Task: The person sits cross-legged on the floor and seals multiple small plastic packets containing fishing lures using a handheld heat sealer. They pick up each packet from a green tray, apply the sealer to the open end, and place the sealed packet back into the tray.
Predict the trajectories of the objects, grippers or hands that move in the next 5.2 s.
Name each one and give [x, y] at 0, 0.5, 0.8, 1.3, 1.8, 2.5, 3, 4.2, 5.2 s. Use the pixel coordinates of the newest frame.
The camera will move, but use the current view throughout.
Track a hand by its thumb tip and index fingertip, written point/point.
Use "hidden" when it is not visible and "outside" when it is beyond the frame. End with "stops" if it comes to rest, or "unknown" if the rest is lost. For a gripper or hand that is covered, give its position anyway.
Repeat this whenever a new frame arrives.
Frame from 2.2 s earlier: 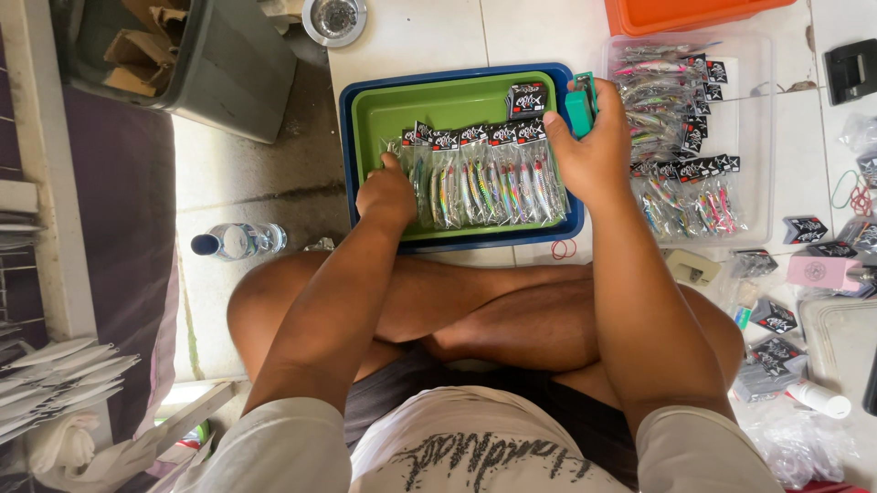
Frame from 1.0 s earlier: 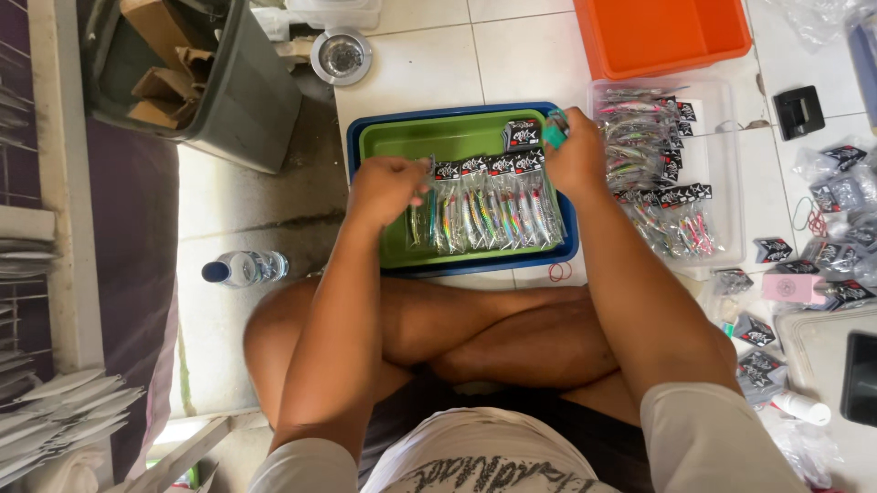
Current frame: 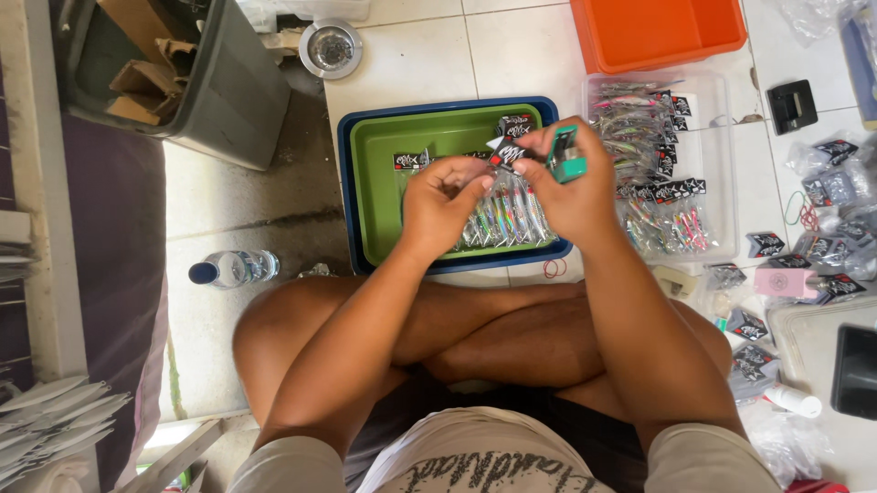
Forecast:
green handheld stapler-style sealer: [566, 155] [525, 177] [515, 177] [516, 178] [518, 174] [528, 166] [528, 168] [531, 166] [508, 185]
clear plastic packet with fishing lure: [480, 192] [475, 206] [474, 207] [473, 207] [476, 207] [477, 210] [477, 208] [476, 207] [460, 207]
black printed header card: [508, 153] [481, 169] [472, 161] [473, 160] [475, 160] [475, 161] [478, 160] [479, 160] [476, 176]
left hand: [490, 180]/[486, 164] [471, 169]/[473, 169] [462, 162]/[464, 163] [467, 161]/[468, 164] [471, 159]/[470, 165] [464, 170]/[464, 168] [469, 167]/[466, 166] [469, 167]/[469, 168] [460, 174]/[465, 174]
right hand: [513, 160]/[543, 153] [481, 193]/[511, 178] [475, 188]/[505, 177] [475, 190]/[505, 177] [475, 184]/[503, 176] [480, 179]/[511, 168] [483, 180]/[513, 170] [489, 176]/[517, 167] [504, 203]/[507, 171]

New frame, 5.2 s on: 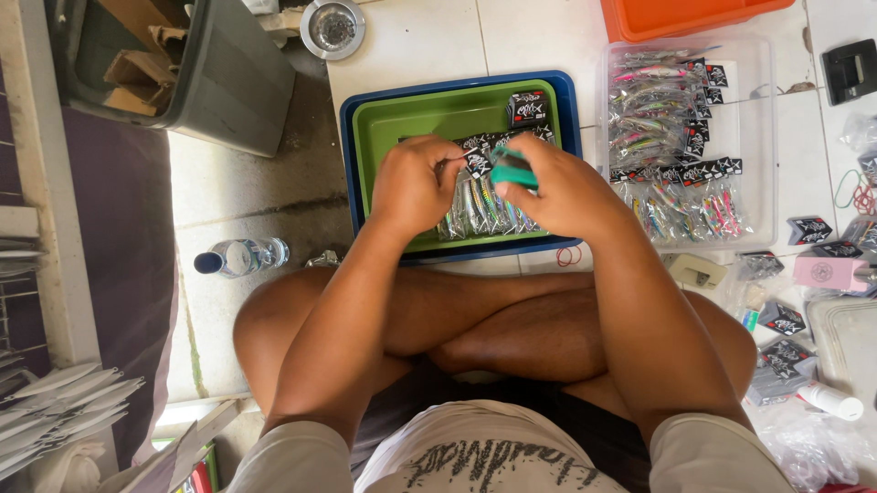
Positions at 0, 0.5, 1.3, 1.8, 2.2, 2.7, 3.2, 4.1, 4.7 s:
green handheld stapler-style sealer: [511, 171] [501, 193] [490, 200] [633, 105] outside [831, 344] [536, 177] [526, 178] [490, 204]
clear plastic packet with fishing lure: [460, 194] [476, 210] [464, 210] [365, 137] [390, 188] [413, 191] [460, 227] [467, 200] [469, 211]
black printed header card: [477, 162] [489, 182] [475, 184] [331, 91] [388, 147] [426, 146] [474, 177] [487, 167] [464, 168]
left hand: [459, 160]/[465, 160] [474, 184]/[475, 186] [460, 204]/[464, 196] [344, 99]/[341, 100] [397, 156]/[383, 150] [414, 164]/[409, 141] [465, 202]/[461, 157] [480, 206]/[484, 199] [464, 180]/[474, 173]
right hand: [506, 190]/[510, 155] [497, 207]/[494, 182] [485, 215]/[483, 180] [611, 121]/[660, 73] outside [779, 318]/[820, 309] [493, 185]/[511, 182] [494, 174]/[493, 153] [463, 180]/[475, 167]

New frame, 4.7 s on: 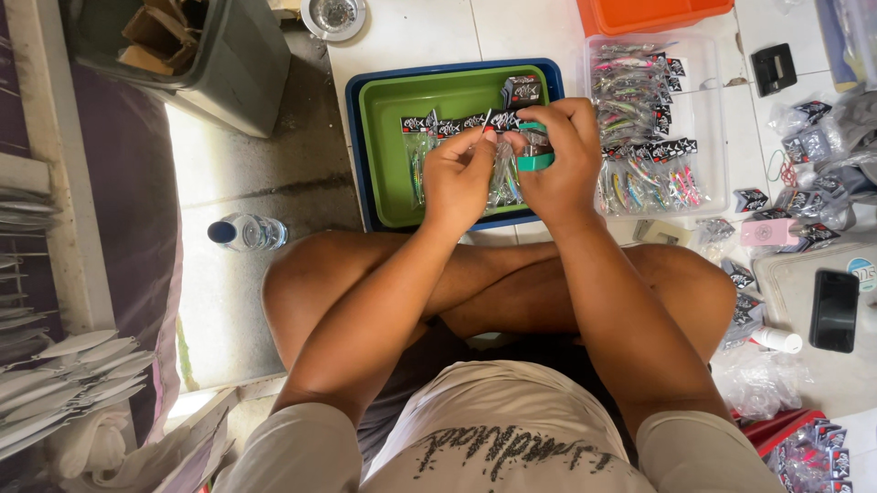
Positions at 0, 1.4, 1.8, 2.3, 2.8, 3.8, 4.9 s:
green handheld stapler-style sealer: [533, 148] [543, 154] [521, 148] [516, 152] [528, 148] [544, 157] [537, 157]
clear plastic packet with fishing lure: [502, 164] [503, 167] [497, 169] [497, 175] [479, 168] [507, 178] [486, 170]
black printed header card: [499, 123] [503, 129] [494, 128] [495, 134] [471, 125] [509, 145] [494, 119]
left hand: [489, 141]/[498, 134] [495, 142]/[503, 143] [485, 142]/[493, 144] [488, 150]/[492, 160] [470, 136]/[476, 145] [503, 158]/[504, 164] [489, 128]/[494, 126]
right hand: [509, 127]/[520, 114] [515, 140]/[520, 146] [504, 135]/[504, 140] [507, 149]/[511, 151] [510, 149]/[512, 148] [517, 160]/[517, 164] [498, 153]/[504, 153]

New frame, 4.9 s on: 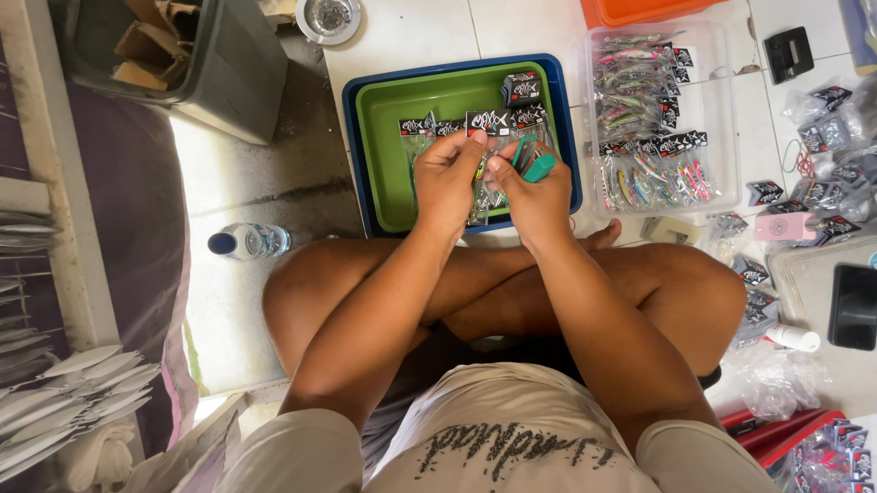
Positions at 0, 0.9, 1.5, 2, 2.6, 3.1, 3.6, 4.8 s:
green handheld stapler-style sealer: [533, 160] [547, 159] [558, 150] [559, 152] [561, 150] [561, 152] [543, 150] [511, 175]
clear plastic packet with fishing lure: [481, 175] [492, 181] [499, 187] [493, 191] [493, 188] [495, 189] [474, 189] [483, 189]
black printed header card: [488, 123] [501, 130] [508, 142] [503, 140] [511, 135] [512, 140] [505, 147] [497, 167]
left hand: [482, 133]/[487, 131] [496, 141]/[496, 135] [499, 146]/[498, 142] [491, 143]/[491, 141] [492, 146]/[495, 143] [498, 149]/[497, 145] [486, 153]/[487, 148] [489, 172]/[485, 184]
right hand: [493, 157]/[500, 157] [509, 154]/[517, 150] [521, 144]/[528, 144] [519, 148]/[523, 147] [523, 146]/[529, 147] [521, 148]/[528, 149] [532, 174]/[550, 124] [503, 197]/[503, 163]

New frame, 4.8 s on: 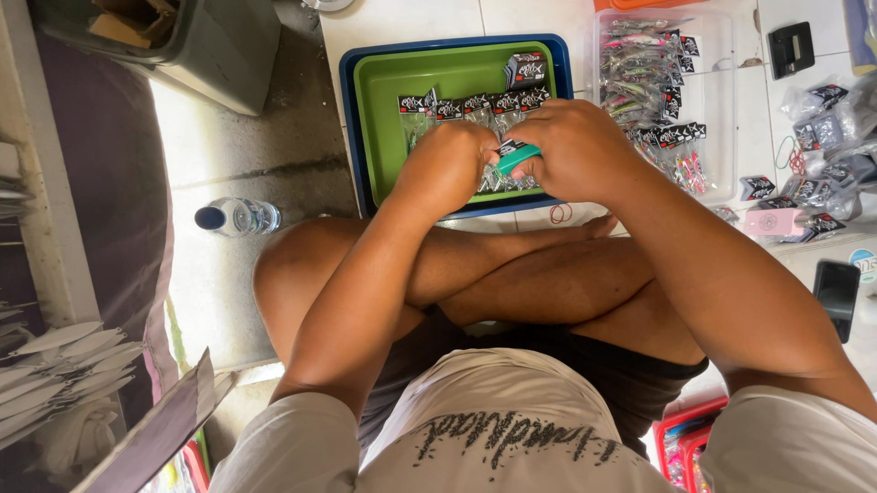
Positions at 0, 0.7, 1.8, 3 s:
green handheld stapler-style sealer: [518, 157] [566, 120] [590, 166] outside
clear plastic packet with fishing lure: [489, 170] [473, 171] [394, 114] [451, 163]
black printed header card: [506, 148] [508, 123] [381, 62] [456, 141]
left hand: [495, 153]/[490, 165] [488, 127]/[488, 125] [380, 73]/[385, 72] [506, 201]/[495, 171]
right hand: [509, 180]/[510, 144] [551, 142]/[545, 109] [560, 164]/[567, 163] [855, 362]/outside

